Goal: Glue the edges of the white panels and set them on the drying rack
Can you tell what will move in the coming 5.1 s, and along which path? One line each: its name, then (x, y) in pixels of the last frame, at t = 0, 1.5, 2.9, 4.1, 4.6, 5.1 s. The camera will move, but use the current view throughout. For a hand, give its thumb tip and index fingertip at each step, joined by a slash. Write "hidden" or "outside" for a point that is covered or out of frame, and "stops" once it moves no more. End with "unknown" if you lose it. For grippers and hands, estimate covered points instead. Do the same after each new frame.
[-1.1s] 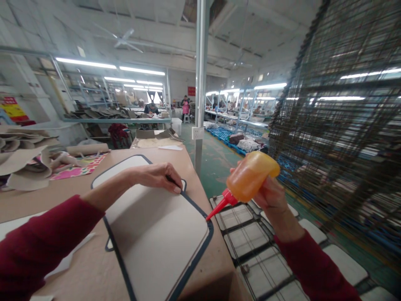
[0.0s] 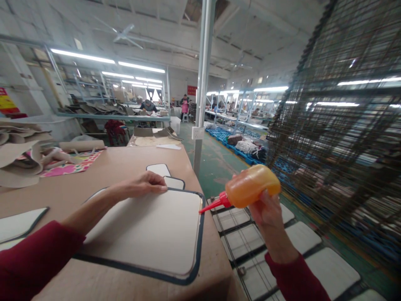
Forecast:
amber glue bottle with red nozzle: (249, 187) (252, 198) (239, 187) (230, 193) (230, 195) (231, 199)
white panel with dark trim: (143, 230) (144, 223) (155, 230) (155, 236) (158, 233) (162, 221)
left hand: (169, 190)/(160, 195) (162, 190)/(158, 196) (162, 193)/(161, 199) (163, 189)/(161, 193) (163, 185)/(163, 187) (165, 179)/(167, 179)
right hand: (263, 187)/(255, 168) (265, 201)/(260, 180) (245, 188)/(249, 176) (238, 193)/(237, 180) (241, 196)/(238, 181) (242, 200)/(240, 183)

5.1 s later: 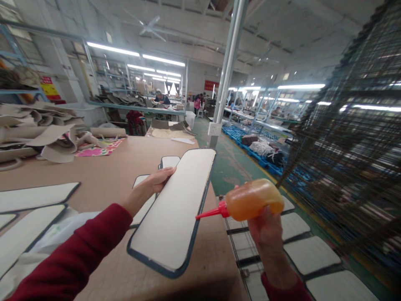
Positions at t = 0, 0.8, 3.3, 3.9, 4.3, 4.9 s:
amber glue bottle with red nozzle: (251, 201) (249, 204) (207, 200) (202, 203) (199, 210) (246, 196)
white panel with dark trim: (175, 211) (176, 197) (183, 177) (189, 188) (182, 196) (165, 199)
left hand: (181, 171)/(182, 171) (177, 167)/(182, 167) (169, 186)/(173, 183) (167, 199)/(166, 192) (188, 183)/(188, 179) (179, 182)/(181, 185)
right hand: (264, 203)/(260, 185) (262, 207)/(257, 183) (219, 196)/(211, 192) (210, 198)/(205, 196) (207, 204)/(202, 202) (260, 194)/(249, 190)

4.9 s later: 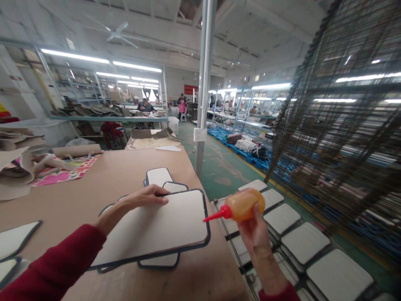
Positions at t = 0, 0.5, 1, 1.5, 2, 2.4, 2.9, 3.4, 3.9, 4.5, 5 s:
amber glue bottle with red nozzle: (243, 206) (266, 198) (272, 208) (274, 215) (274, 219) (275, 218) (277, 224) (271, 217) (254, 211) (245, 210) (244, 213)
white panel with dark trim: (154, 227) (153, 249) (154, 251) (150, 247) (142, 244) (141, 245) (143, 254) (156, 251) (160, 252) (161, 252) (170, 238)
left hand: (169, 202)/(171, 204) (171, 213)/(180, 216) (174, 215)/(180, 218) (169, 212)/(176, 214) (164, 211)/(172, 214) (160, 208)/(169, 210) (162, 210)/(169, 211) (167, 214)/(171, 217) (169, 213)/(170, 218) (171, 204)/(172, 208) (175, 194)/(174, 199)
right hand: (257, 203)/(245, 197) (282, 201)/(272, 181) (292, 213)/(276, 185) (295, 220)/(277, 190) (295, 229)/(277, 196) (292, 228)/(280, 193) (286, 231)/(288, 210) (279, 221)/(286, 203) (262, 216)/(264, 198) (254, 214)/(254, 193) (253, 218)/(252, 192)

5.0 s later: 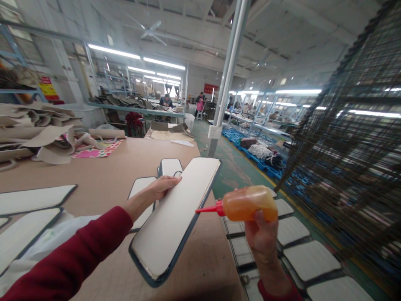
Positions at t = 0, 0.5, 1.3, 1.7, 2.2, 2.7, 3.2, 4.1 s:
amber glue bottle with red nozzle: (247, 204) (247, 207) (236, 218) (249, 175) (221, 219) (231, 195) (232, 191) (315, 223)
white panel with dark trim: (177, 216) (183, 202) (180, 190) (184, 210) (182, 205) (182, 207) (186, 208) (228, 226)
left hand: (186, 180)/(184, 184) (189, 173)/(185, 176) (183, 165)/(181, 169) (191, 177)/(188, 181) (186, 180)/(186, 176) (189, 181)/(188, 176) (194, 182)/(196, 178) (236, 205)/(237, 197)
right hand: (255, 208)/(258, 188) (255, 211)/(256, 191) (249, 219)/(246, 197) (255, 176)/(265, 168) (229, 223)/(237, 204) (238, 198)/(245, 188) (238, 191)/(247, 184) (330, 229)/(341, 227)

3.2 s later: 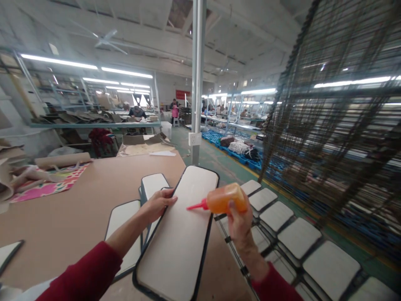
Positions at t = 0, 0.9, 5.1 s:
amber glue bottle with red nozzle: (224, 199) (301, 211) hidden
white panel with dark trim: (180, 232) (226, 237) (225, 205)
white panel with dark trim: (163, 197) (163, 197) (163, 235)
left hand: (183, 200)/(184, 194) (231, 212)/(230, 203) (167, 208)/(159, 201)
right hand: (230, 199)/(236, 188) (314, 214)/(320, 208) unknown

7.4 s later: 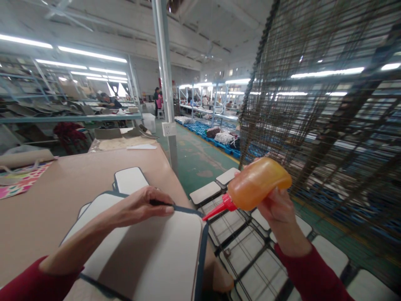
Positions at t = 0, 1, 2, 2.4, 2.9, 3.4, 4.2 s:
amber glue bottle with red nozzle: (256, 185) (244, 184) (242, 194) (241, 194) (241, 194) (242, 194) (237, 189)
white panel with dark trim: (144, 249) (134, 248) (139, 247) (138, 241) (141, 235) (138, 233) (140, 229)
left hand: (176, 210)/(167, 220) (166, 207)/(156, 216) (163, 202)/(155, 209) (163, 199)/(155, 205) (163, 193)/(158, 201) (161, 190)/(157, 197) (162, 186)/(155, 193)
right hand: (272, 186)/(263, 162) (257, 187)/(255, 164) (254, 195)/(248, 169) (252, 195)/(246, 170) (250, 194)/(247, 169) (252, 193)/(249, 172) (251, 184)/(242, 178)

